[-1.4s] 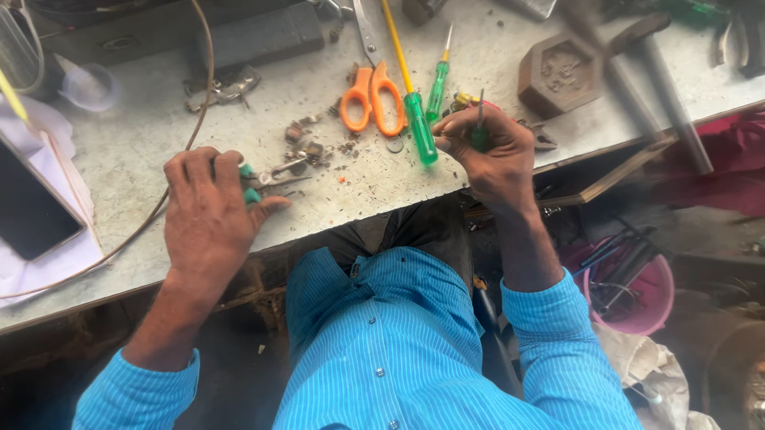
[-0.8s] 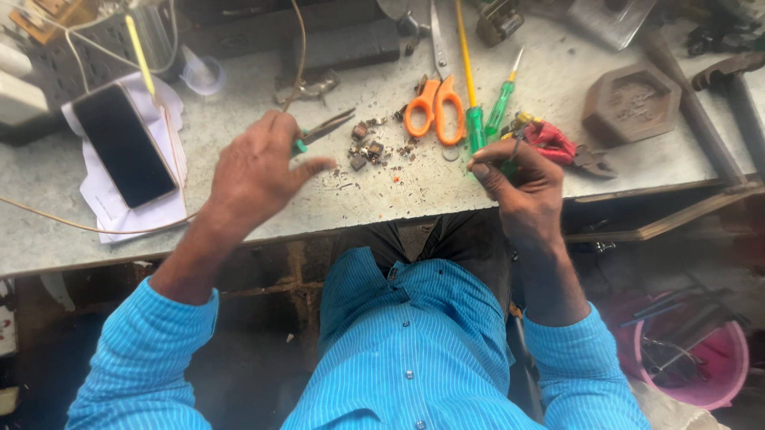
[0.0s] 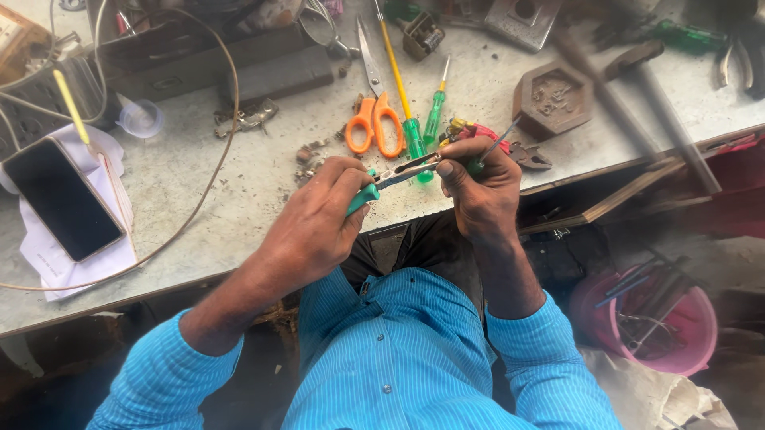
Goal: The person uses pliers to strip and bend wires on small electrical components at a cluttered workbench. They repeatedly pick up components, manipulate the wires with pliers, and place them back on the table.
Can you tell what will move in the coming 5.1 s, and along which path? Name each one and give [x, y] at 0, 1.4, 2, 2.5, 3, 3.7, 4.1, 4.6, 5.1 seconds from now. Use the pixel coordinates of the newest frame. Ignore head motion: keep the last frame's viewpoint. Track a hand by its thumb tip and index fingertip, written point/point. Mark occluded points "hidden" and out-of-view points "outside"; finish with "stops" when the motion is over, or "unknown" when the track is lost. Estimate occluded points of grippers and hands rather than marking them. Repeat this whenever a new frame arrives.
teal-handled needle-nose pliers: [378, 185] [375, 211] [378, 213] [394, 149] [477, 117] [465, 114] [473, 113] [474, 109] [478, 110]
dark green thin-shaft screwdriver: [480, 159] [476, 185] [478, 189] [503, 147] [632, 164] [601, 149] [592, 132] [571, 130] [568, 132]
small metal electrical contact: [436, 159] [436, 182] [441, 184] [444, 122] [524, 106] [510, 102] [520, 103] stops
left hand: [369, 205]/[366, 183] [366, 229]/[351, 222] [380, 232]/[356, 237] [385, 169]/[386, 143] [458, 136]/[466, 110] [458, 123]/[457, 105] [466, 136]/[464, 106] [463, 124]/[464, 97] [463, 120]/[470, 96]
right hand: [442, 167]/[448, 153] [440, 187]/[434, 175] [443, 195]/[437, 176] [464, 143]/[474, 116] [598, 142]/[610, 119] [579, 164]/[607, 139] [570, 144]/[585, 110] [565, 140]/[568, 123] [566, 145]/[568, 128]

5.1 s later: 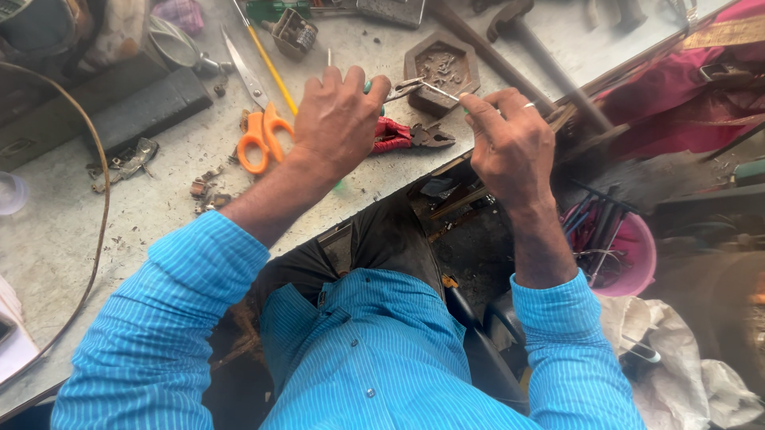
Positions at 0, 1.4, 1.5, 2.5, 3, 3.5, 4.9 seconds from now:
teal-handled needle-nose pliers: [380, 97] [388, 76] [389, 78] [301, 197] [207, 281] [146, 276] [153, 289]
dark green thin-shaft screwdriver: [464, 103] [476, 56] [484, 60] [396, 106] stops
small metal electrical contact: [421, 81] [430, 57] [436, 59] [342, 154] [276, 139] hidden hidden
left hand: [368, 110]/[368, 85] [366, 94]/[374, 71] [365, 86]/[375, 64] [303, 229]/[313, 206] [223, 297]/[229, 266] [173, 276]/[162, 251] [171, 301]/[156, 295]
right hand: [467, 115]/[463, 99] [485, 53]/[479, 52] [493, 71]/[491, 62] [346, 167]/[336, 150] [287, 140]/[277, 138] [132, 125]/[123, 125] [259, 194]/[251, 191]

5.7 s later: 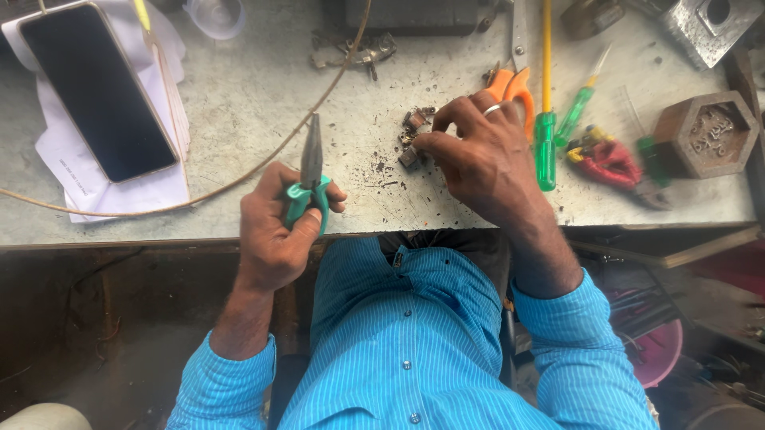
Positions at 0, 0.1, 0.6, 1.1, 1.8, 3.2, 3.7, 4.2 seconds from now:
teal-handled needle-nose pliers: [310, 188] [310, 189] [312, 188] [327, 217] [413, 273] [405, 267] [412, 290] [417, 293]
small metal contact with wire: [410, 140] [418, 137] [449, 150] [492, 188] [477, 231] [458, 236] [462, 252] [461, 250]
left hand: [310, 209]/[316, 196] [311, 211]/[321, 199] [321, 205]/[324, 202] [347, 234]/[350, 228] [418, 298]/[425, 288] [412, 286]/[396, 272] [412, 315]/[411, 309] [405, 310]/[423, 319]
right hand: [433, 146]/[420, 143] [436, 142]/[428, 140] [455, 152]/[452, 143] [487, 193]/[492, 181] [468, 236]/[477, 228] [454, 242]/[476, 232] [464, 263]/[452, 235] [469, 247]/[453, 234]

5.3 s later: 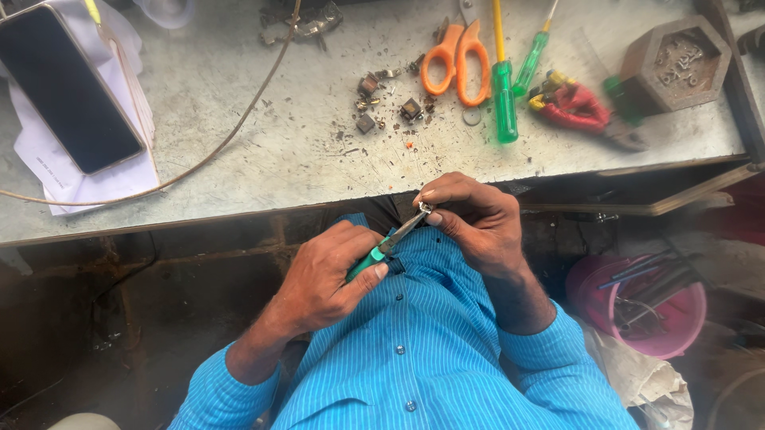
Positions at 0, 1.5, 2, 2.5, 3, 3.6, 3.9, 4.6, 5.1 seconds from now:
teal-handled needle-nose pliers: [380, 250] [372, 252] [374, 254] [377, 238] [407, 159] [481, 54] [532, 65] [552, 133] [538, 193]
red-handled combination pliers: [587, 113] [587, 113] [587, 113] [587, 113] [576, 112] [595, 119] [566, 114] [761, 214] outside
small metal contact with wire: [424, 209] [426, 234] [431, 253] [439, 235] [468, 157] outside [625, 4] [638, 123] [591, 220]
left hand: [386, 271]/[382, 253] [369, 273]/[355, 262] [374, 275]/[362, 258] [360, 255]/[369, 218] [399, 150]/[392, 144] [500, 87]/[482, 76] [544, 102]/[534, 87] [539, 161]/[537, 140] [495, 186]/[517, 172]
right hand: [430, 220]/[426, 200] [438, 235]/[430, 227] [445, 252]/[438, 246] [459, 226]/[452, 217] [573, 123]/[593, 91] [579, 125]/[636, 85] [559, 127]/[600, 80] [709, 207]/outside unknown

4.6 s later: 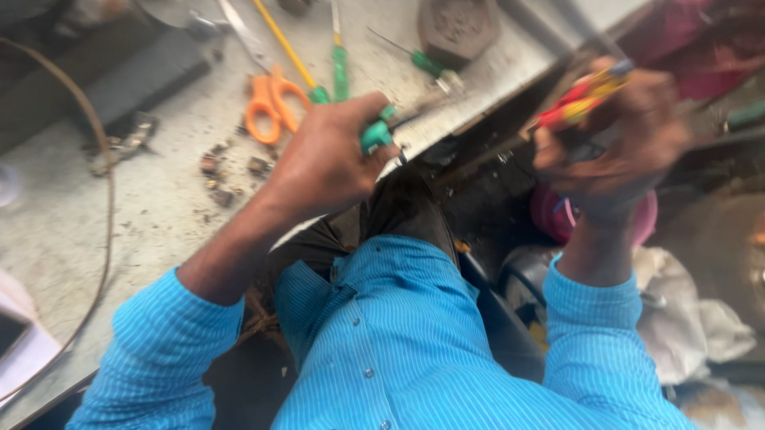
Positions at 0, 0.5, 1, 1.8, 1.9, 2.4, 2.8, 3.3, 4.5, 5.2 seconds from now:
teal-handled needle-nose pliers: [390, 124] [417, 175] [392, 160] [360, 206] [375, 213] [325, 176] [354, 195] [369, 244] [330, 238] [323, 256]
red-handled combination pliers: [571, 112] [611, 153] [665, 208] [415, 237] [417, 234] [442, 191] [417, 169] [405, 191] [400, 231] [415, 247]
small metal contact with wire: [448, 84] [472, 175] [468, 137] [359, 157] [386, 169] [379, 149] [402, 161] [401, 199] [356, 196] [369, 222]
left hand: [393, 152]/[381, 136] [378, 188]/[388, 168] [367, 180]/[365, 161] [405, 213]/[382, 214] [408, 216]/[388, 214] [321, 173]/[298, 176] [359, 206]/[334, 197] [371, 299]/[371, 272] [355, 245]/[336, 244] [341, 267]/[315, 259]

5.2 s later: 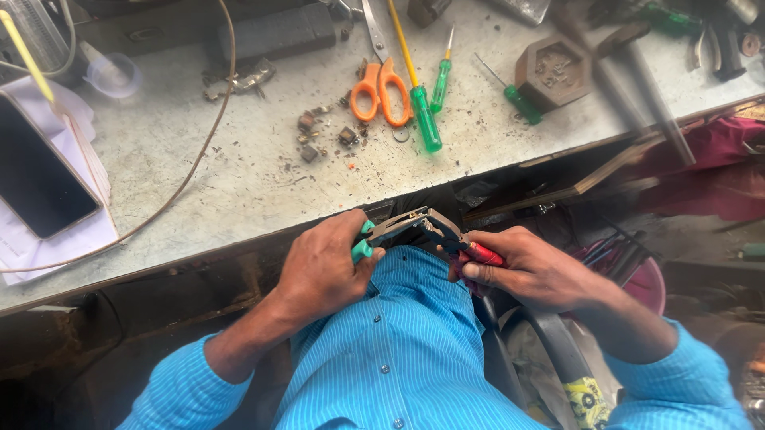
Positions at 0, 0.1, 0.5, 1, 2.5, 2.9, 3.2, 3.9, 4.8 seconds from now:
teal-handled needle-nose pliers: [369, 238] [368, 239] [367, 245] [359, 253] [369, 254] [366, 255] stops
red-handled combination pliers: [470, 248] [472, 251] [475, 265] [481, 271] [474, 201] [478, 195] [473, 192] [483, 164] [467, 183]
small metal contact with wire: [423, 219] [424, 221] [424, 230] [421, 247] [405, 214] [407, 218] [408, 224] [410, 219] [407, 226]
left hand: [382, 253]/[361, 239] [380, 257]/[359, 241] [376, 268]/[361, 251] [340, 264]/[344, 251] [392, 290]/[369, 295] [389, 297]/[360, 288] [378, 298]/[355, 280] stops
right hand: [463, 271]/[453, 269] [467, 276]/[463, 274] [470, 291]/[468, 294] [474, 297]/[477, 288] [462, 200]/[461, 179] [487, 172]/[481, 164] [466, 172]/[492, 166] [495, 144]/[474, 126] [488, 166]/[453, 138]

